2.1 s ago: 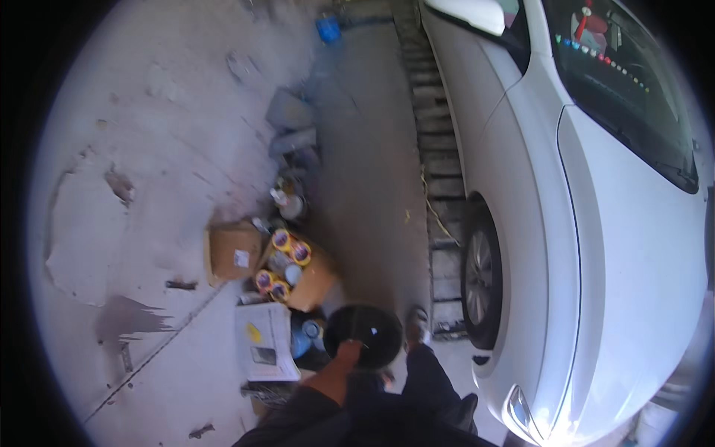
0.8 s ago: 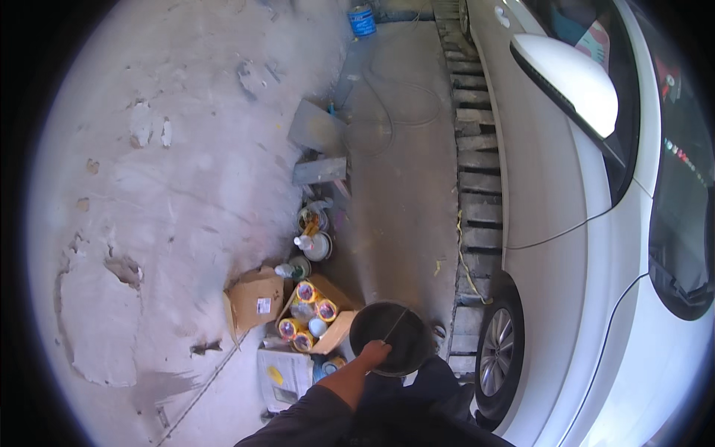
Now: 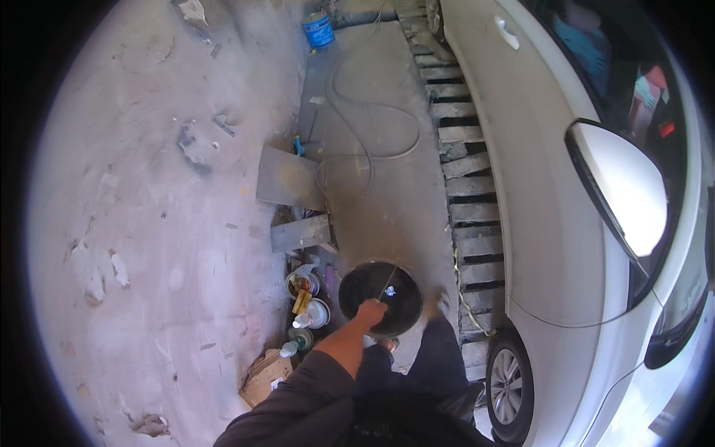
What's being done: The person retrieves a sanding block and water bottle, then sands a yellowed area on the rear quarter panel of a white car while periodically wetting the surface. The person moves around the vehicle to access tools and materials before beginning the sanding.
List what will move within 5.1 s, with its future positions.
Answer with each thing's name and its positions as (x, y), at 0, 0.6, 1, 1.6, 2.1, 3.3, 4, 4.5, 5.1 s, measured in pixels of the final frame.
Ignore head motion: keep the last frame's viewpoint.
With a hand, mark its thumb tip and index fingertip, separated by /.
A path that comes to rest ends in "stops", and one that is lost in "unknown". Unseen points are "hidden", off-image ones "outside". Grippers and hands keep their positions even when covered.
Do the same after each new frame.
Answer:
dark water bucket: (381, 297) (363, 281) (362, 282) (363, 277) (362, 271) stops
purple sandpaper sheet: hidden (520, 359) (483, 298) (392, 268) (366, 347) (341, 361) (359, 344) (355, 385) (443, 444)
clear plastic water bottle: (304, 321) (304, 321) (304, 321) (304, 321) (304, 321) (304, 327) (361, 295) (378, 281) (374, 291)
left hand: (384, 306)/(381, 308) (364, 284)/(362, 290) (373, 286)/(369, 290) (379, 286)/(377, 286) (356, 348)/(364, 346) (340, 366)/(333, 357) (366, 359)/(361, 351) (367, 393)/(365, 387) (452, 441)/(451, 438)
right hand: (485, 388)/(487, 388) (515, 351)/(513, 351) (492, 288)/(491, 276) (400, 267)/(394, 250) (339, 325)/(332, 314) (314, 328)/(306, 312) (369, 301)/(366, 283) (382, 272)/(374, 255) (370, 307)/(360, 296)

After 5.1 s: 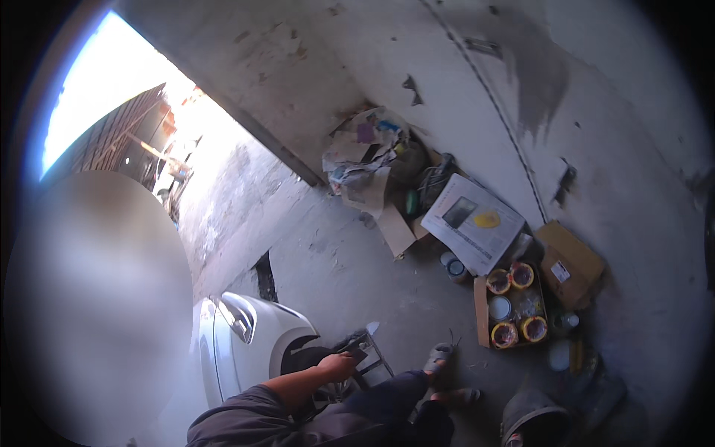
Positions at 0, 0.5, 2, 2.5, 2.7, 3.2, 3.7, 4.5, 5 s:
purple sandpaper sheet: (356, 355) (324, 334) (238, 278) (225, 280) (216, 281) (191, 298) (180, 323) (171, 360) (172, 389)
left hand: (350, 370)/(354, 366) (327, 344)/(330, 344) (238, 278)/(242, 277) (226, 278)/(229, 280) (217, 279)/(219, 280) (192, 296)/(194, 297) (179, 319)/(182, 321) (170, 361)/(172, 362) (172, 390)/(174, 391)
right hand: (512, 425)/(526, 423) (441, 312)/(449, 303) (300, 213)/(305, 212) (260, 229)/(264, 229) (258, 228)/(262, 229) (225, 238)/(227, 237) (208, 268)/(211, 268) (184, 316)/(186, 316) (179, 354)/(181, 354)

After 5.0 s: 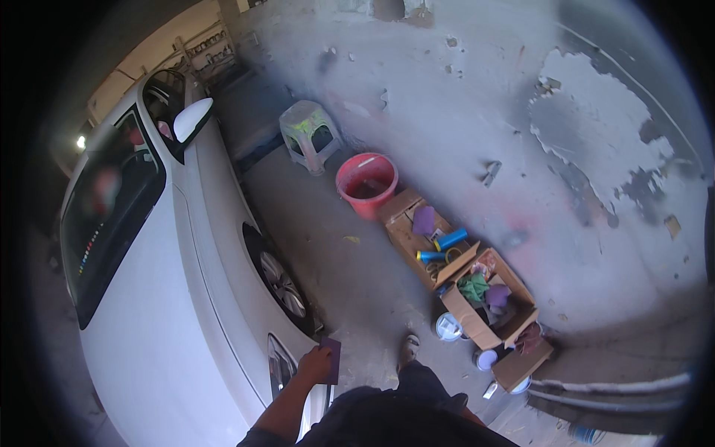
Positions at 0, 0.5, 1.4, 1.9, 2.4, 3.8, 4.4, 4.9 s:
purple sandpaper sheet: (328, 361) (300, 304) (305, 293) (319, 329) hidden (382, 318) (453, 353) (452, 404)
black and green sanding block: hidden hidden (351, 181) (363, 201) (370, 198) (342, 190) (324, 320) (342, 429)
left hand: (328, 358)/(329, 353) (299, 302)/(299, 300) (294, 294)/(295, 295) (313, 330)/(312, 336) (318, 339)/(319, 342) (378, 318)/(378, 325) (455, 357)/(454, 359) (454, 408)/(453, 410)
right hand: (442, 406)/(440, 407) (437, 301)/(437, 300) (369, 198)/(368, 194) (370, 209)/(382, 205) (366, 212)/(386, 209) (340, 193)/(344, 194) (323, 319)/(319, 317) (336, 432)/(331, 429)

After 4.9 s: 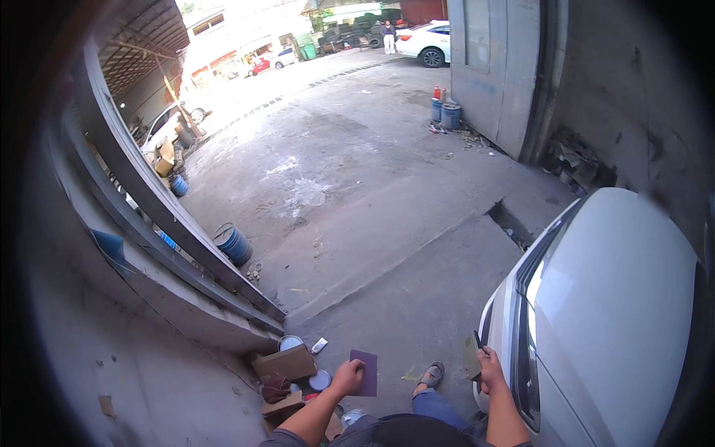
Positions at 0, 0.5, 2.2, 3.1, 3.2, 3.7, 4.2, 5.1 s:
purple sandpaper sheet: (363, 373) (368, 298) (510, 137) (566, 132) (572, 130) (595, 131) (619, 144) (651, 168)
black and green sanding block: (474, 354) (464, 262) (534, 137) (569, 119) (573, 119) (595, 130) (625, 148) (654, 167)
left hand: (362, 370)/(363, 366) (365, 294)/(365, 291) (508, 133)/(505, 127) (562, 130)/(569, 134) (568, 127)/(574, 132) (592, 128)/(596, 133) (618, 140)/(620, 145) (650, 170)/(652, 175)
right hand: (479, 350)/(481, 347) (466, 257)/(470, 259) (535, 142)/(546, 143) (569, 131)/(570, 122) (574, 130)/(576, 123) (598, 135)/(601, 148) (622, 147)/(629, 157) (648, 169)/(658, 169)

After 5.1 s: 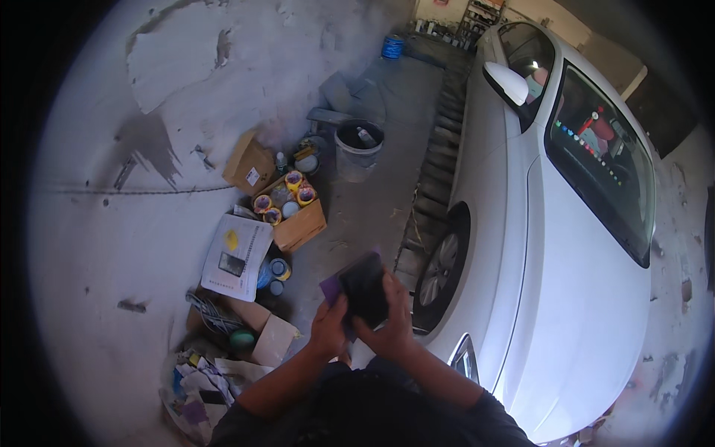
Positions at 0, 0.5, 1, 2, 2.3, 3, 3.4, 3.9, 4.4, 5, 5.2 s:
purple sandpaper sheet: (336, 291) (360, 193) (372, 127) (356, 83) (364, 76) (376, 62) (375, 61) (373, 75) (373, 89) (374, 134) (387, 148)
black and green sanding block: (365, 291) (382, 197) (390, 130) (366, 85) (376, 78) (390, 66) (386, 65) (382, 78) (379, 90) (379, 135) (392, 148)
left hand: (340, 295)/(355, 281) (364, 200)/(375, 196) (385, 136)/(387, 130) (365, 85)/(367, 86) (371, 80)/(374, 81) (380, 65)/(385, 69) (384, 67)/(385, 66) (380, 80)/(380, 82) (380, 97)/(381, 100) (372, 133)/(369, 142) (365, 142)/(361, 149)
right hand: (359, 317)/(387, 276) (376, 219)/(400, 178) (387, 148)/(403, 119) (375, 88)/(387, 77) (372, 87)/(388, 72) (388, 74)/(401, 60) (393, 68)/(403, 61) (391, 76)/(397, 73) (380, 91)/(384, 80) (377, 139)/(383, 132) (387, 149)/(398, 148)

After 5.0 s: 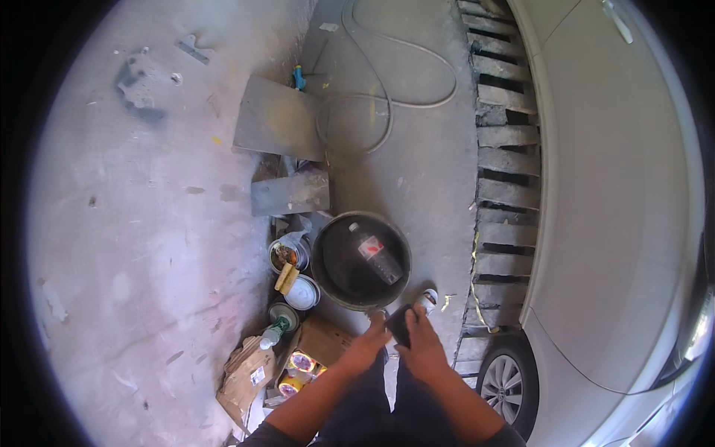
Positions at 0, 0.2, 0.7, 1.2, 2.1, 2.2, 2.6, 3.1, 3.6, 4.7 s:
purple sandpaper sheet: (391, 329) (424, 323) (438, 335) (418, 290) (400, 283) (395, 287) (370, 320) (384, 335) (442, 330) (457, 342)
clear plastic water bottle: (375, 254) (375, 254) (377, 255) (385, 279) (369, 282) (368, 283) (384, 293) (372, 274) (367, 257) (359, 265)
black and green sanding block: (402, 326) (434, 318) (444, 322) (420, 281) (407, 277) (403, 279) (382, 320) (397, 332) (452, 322) (465, 339)
white bottle cap: (354, 227) (354, 227) (359, 225) (402, 270) hidden hidden hidden (404, 294) hidden hidden
left hand: (386, 331)/(386, 324) (376, 281)/(373, 281) (383, 253)/(377, 254) (380, 295)/(374, 270) (378, 293)/(379, 269) (378, 294)/(379, 270) (375, 303)/(385, 282) (369, 292)/(373, 265) (370, 275)/(351, 252) (368, 275)/(352, 261)
right hand: (401, 345)/(408, 311) (425, 338)/(445, 305) (432, 336)/(456, 305) (418, 286)/(430, 259) (397, 280)/(409, 258) (393, 287)/(407, 258) (390, 331)/(380, 307) (415, 342)/(394, 322) (442, 342)/(458, 311) (455, 355)/(474, 329)

